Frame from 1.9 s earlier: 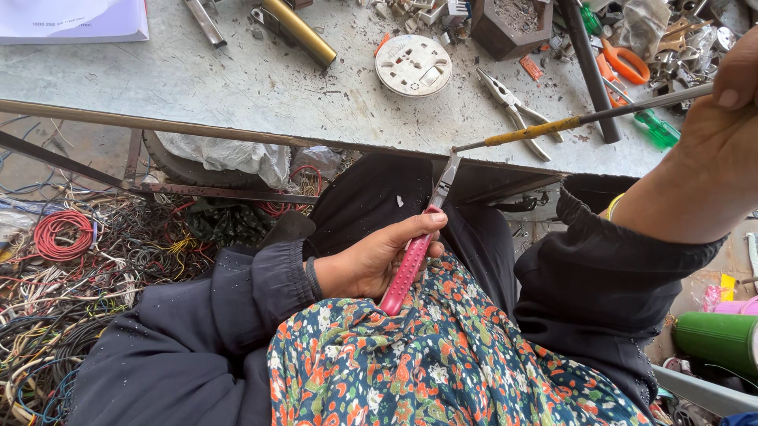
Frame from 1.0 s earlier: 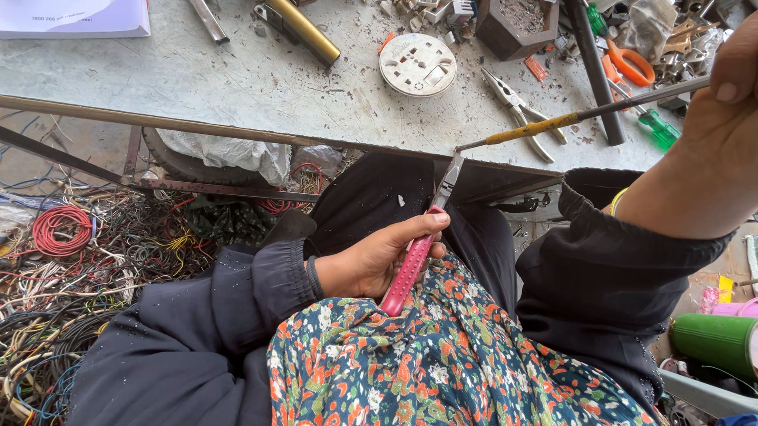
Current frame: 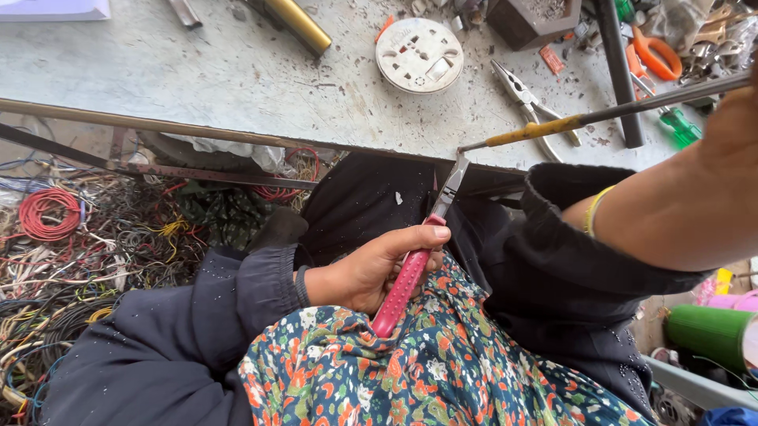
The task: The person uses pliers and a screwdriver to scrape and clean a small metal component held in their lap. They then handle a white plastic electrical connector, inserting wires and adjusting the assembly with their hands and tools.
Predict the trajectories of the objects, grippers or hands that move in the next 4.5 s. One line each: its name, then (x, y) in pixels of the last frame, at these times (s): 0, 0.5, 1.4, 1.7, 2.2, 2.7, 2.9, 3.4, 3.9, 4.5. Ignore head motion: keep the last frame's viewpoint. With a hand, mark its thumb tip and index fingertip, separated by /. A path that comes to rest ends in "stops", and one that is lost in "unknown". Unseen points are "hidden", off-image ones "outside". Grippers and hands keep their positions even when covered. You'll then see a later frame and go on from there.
red-handled combination pliers: (423, 246) (423, 239) (412, 232) (417, 235) (414, 246) (409, 249) (411, 247) (415, 253) (441, 274) (451, 291)
long screwdriver with green handle and yellow sleeve: (640, 106) (625, 81) (624, 89) (642, 127) (636, 91) (526, 96) (563, 126) stops
small metal component: (461, 151) (460, 147) (450, 146) (455, 154) (453, 162) (448, 165) (452, 165) (462, 182) (493, 204) (535, 234)
left hand: (441, 233)/(429, 250) (438, 228)/(431, 245) (427, 220)/(419, 241) (434, 226)/(422, 245) (432, 236)/(415, 255) (427, 236)/(411, 256) (429, 236)/(412, 255) (435, 243)/(425, 255) (447, 274)/(443, 279) (459, 302)/(451, 286)
right hand: outside outside/(729, 114) (750, 108)/(733, 114) (755, 108)/(745, 110) outside (595, 145)/(595, 140) (503, 159)/(486, 138) (475, 180)/(450, 170) (515, 204)/(506, 192) (545, 223)/(545, 217)

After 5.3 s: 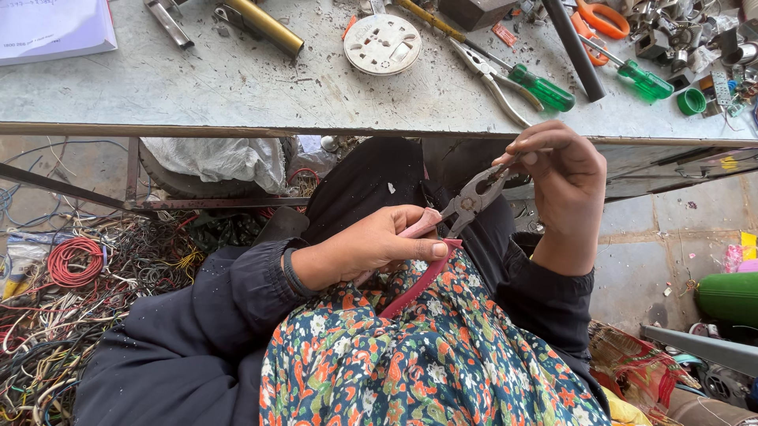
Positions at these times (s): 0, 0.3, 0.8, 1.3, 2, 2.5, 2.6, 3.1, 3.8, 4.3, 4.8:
small metal component: (502, 170) (496, 176) (490, 182) (483, 185) (494, 192) (498, 187) (496, 189) (496, 197) (485, 196) (500, 182) (514, 168)
left hand: (443, 248)/(434, 241) (446, 248)/(413, 240) (445, 249)/(419, 245) (442, 270)/(437, 239) (443, 263)/(444, 241) (445, 270)/(436, 242) (445, 271)/(437, 242) (442, 277)/(442, 245) (443, 276)/(435, 244) (443, 270)/(439, 244) (446, 272)/(430, 250)
right hand: (522, 152)/(521, 147) (511, 168)/(503, 161) (509, 182)/(492, 169) (501, 185)/(482, 171) (515, 194)/(501, 183) (518, 195)/(509, 185) (517, 200)/(507, 191) (503, 219)/(499, 201) (496, 208)/(489, 196) (550, 167)/(553, 160) (546, 176)/(546, 168)

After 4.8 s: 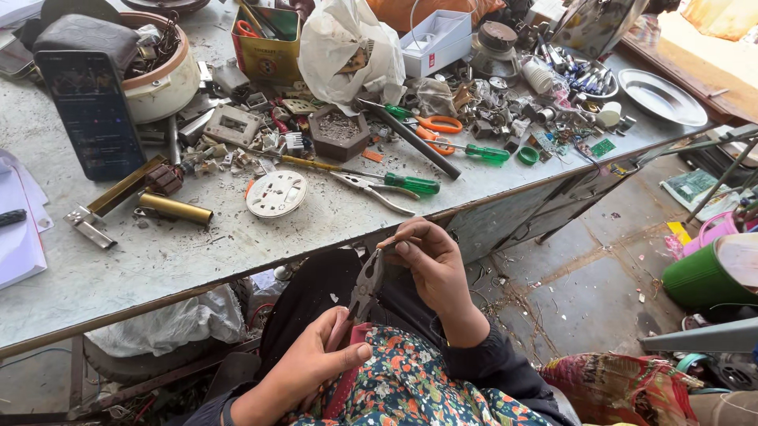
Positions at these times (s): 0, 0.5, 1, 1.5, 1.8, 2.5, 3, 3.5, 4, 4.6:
red-handled combination pliers: (353, 331) (349, 328) (351, 324) (340, 313) (340, 311) (348, 324) (338, 315) (342, 315) stops
small metal component: (383, 246) (377, 243) (371, 240) (365, 237) (384, 237) (371, 249) (369, 240) (362, 245) stops
left hand: (365, 350)/(354, 337) (369, 356)/(341, 312) (362, 366)/(341, 305) (352, 341)/(359, 312) (351, 341)/(353, 308) (352, 350)/(352, 310) (344, 337)/(343, 304) (350, 340)/(342, 300) (359, 337)/(347, 305) (363, 338)/(362, 320)
right hand: (403, 244)/(400, 238) (402, 239)/(398, 233) (399, 228)/(394, 218) (386, 234)/(381, 225) (395, 240)/(393, 231) (385, 251)/(380, 244) (383, 243)/(380, 234) (369, 251)/(368, 243) (369, 252)/(369, 245) (371, 253)/(374, 244)

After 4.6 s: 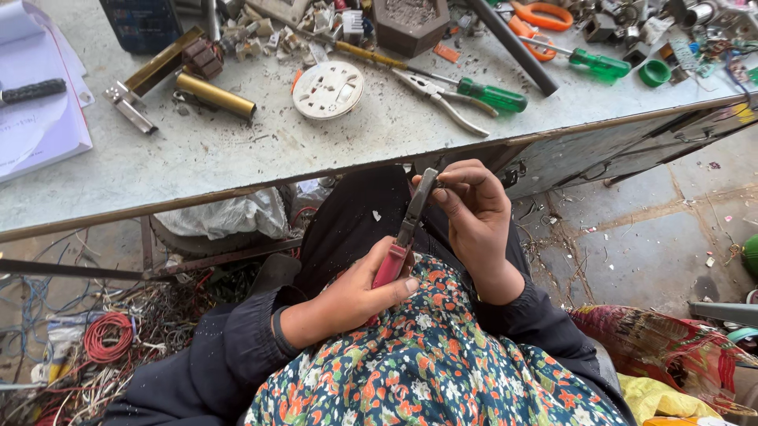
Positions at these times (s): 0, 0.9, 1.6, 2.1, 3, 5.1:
red-handled combination pliers: (396, 254) (393, 243) (372, 234) stops
long screwdriver with green handle and yellow sleeve: (417, 70) (417, 70) (417, 70) (414, 68) (529, 101) (520, 118)
small metal component: (434, 181) (428, 165) (387, 159) (396, 163) (374, 161) (372, 156)
left hand: (413, 283)/(412, 261) (410, 268)/(412, 244) (392, 238)/(389, 241) (392, 237)/(397, 247) (385, 232)/(385, 247) (386, 236)/(384, 235)
right hand: (438, 192)/(444, 181) (438, 187)/(446, 159) (511, 111)/(522, 87) (516, 103)/(537, 85) (696, 122)/(673, 87) (697, 83)/(667, 111)

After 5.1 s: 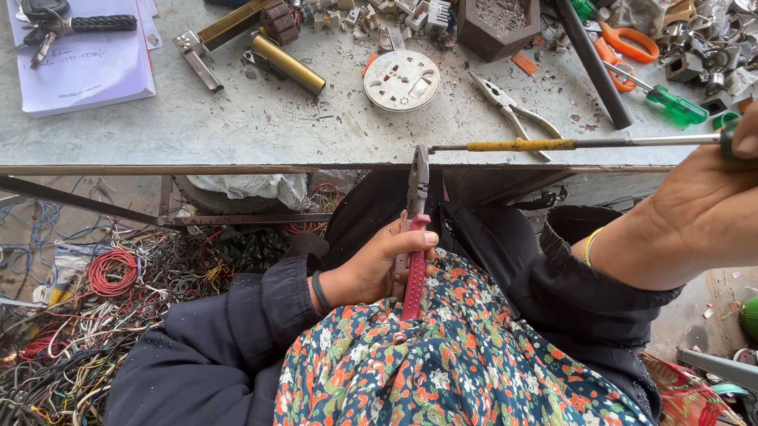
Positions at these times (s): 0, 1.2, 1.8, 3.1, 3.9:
long screwdriver with green handle and yellow sleeve: (604, 143) (588, 140) (577, 141) (573, 135) (570, 153)
right hand: outside outside/(736, 141) outside/(732, 129) outside/(724, 135) outside/(711, 161)

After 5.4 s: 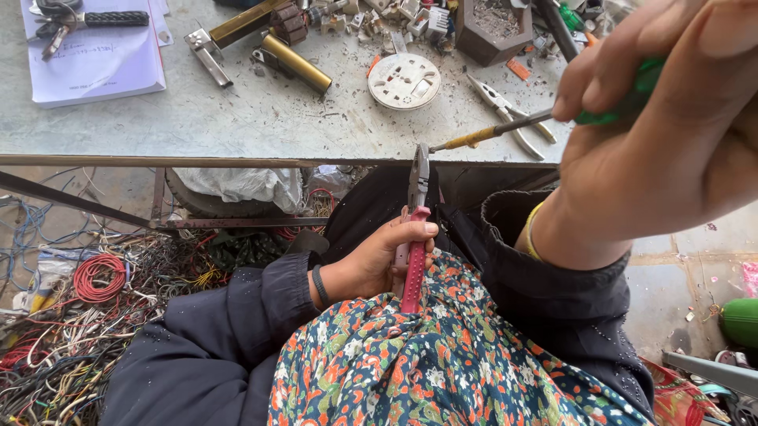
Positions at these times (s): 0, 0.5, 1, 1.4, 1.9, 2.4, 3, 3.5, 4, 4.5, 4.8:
red-handled combination pliers: (416, 227) (415, 226) (412, 223) (413, 227) (403, 218) (400, 220) (426, 256) (426, 255) (426, 262) (432, 265) (435, 269)
long screwdriver with green handle and yellow sleeve: (527, 121) (535, 101) (580, 131) (589, 191) (500, 249) (568, 234) (539, 157) (540, 155) (540, 167) (553, 179) (551, 177)
small metal component: (430, 150) (429, 145) (426, 143) (428, 145) (429, 142) (437, 151) (488, 205) (488, 206) (491, 214) (503, 224) (507, 227)
left hand: (430, 227)/(425, 231) (428, 227)/(423, 236) (425, 228)/(421, 238) (427, 234)/(419, 225) (420, 233)/(412, 219) (413, 240)/(405, 227) (432, 281)/(434, 265) (432, 279)/(437, 268) (436, 283)/(445, 266) (423, 303)/(458, 246) (423, 304)/(461, 245)
right hand: (754, 67)/(707, 55) (749, 8)/outside (727, 96)/(729, 78) (699, 261)/(705, 247) (549, 311)/(543, 286) (557, 295)/(561, 276) (492, 218)/(495, 205) (493, 211)/(496, 203) (499, 220)/(502, 214) (510, 229)/(513, 224) (512, 231)/(514, 225)

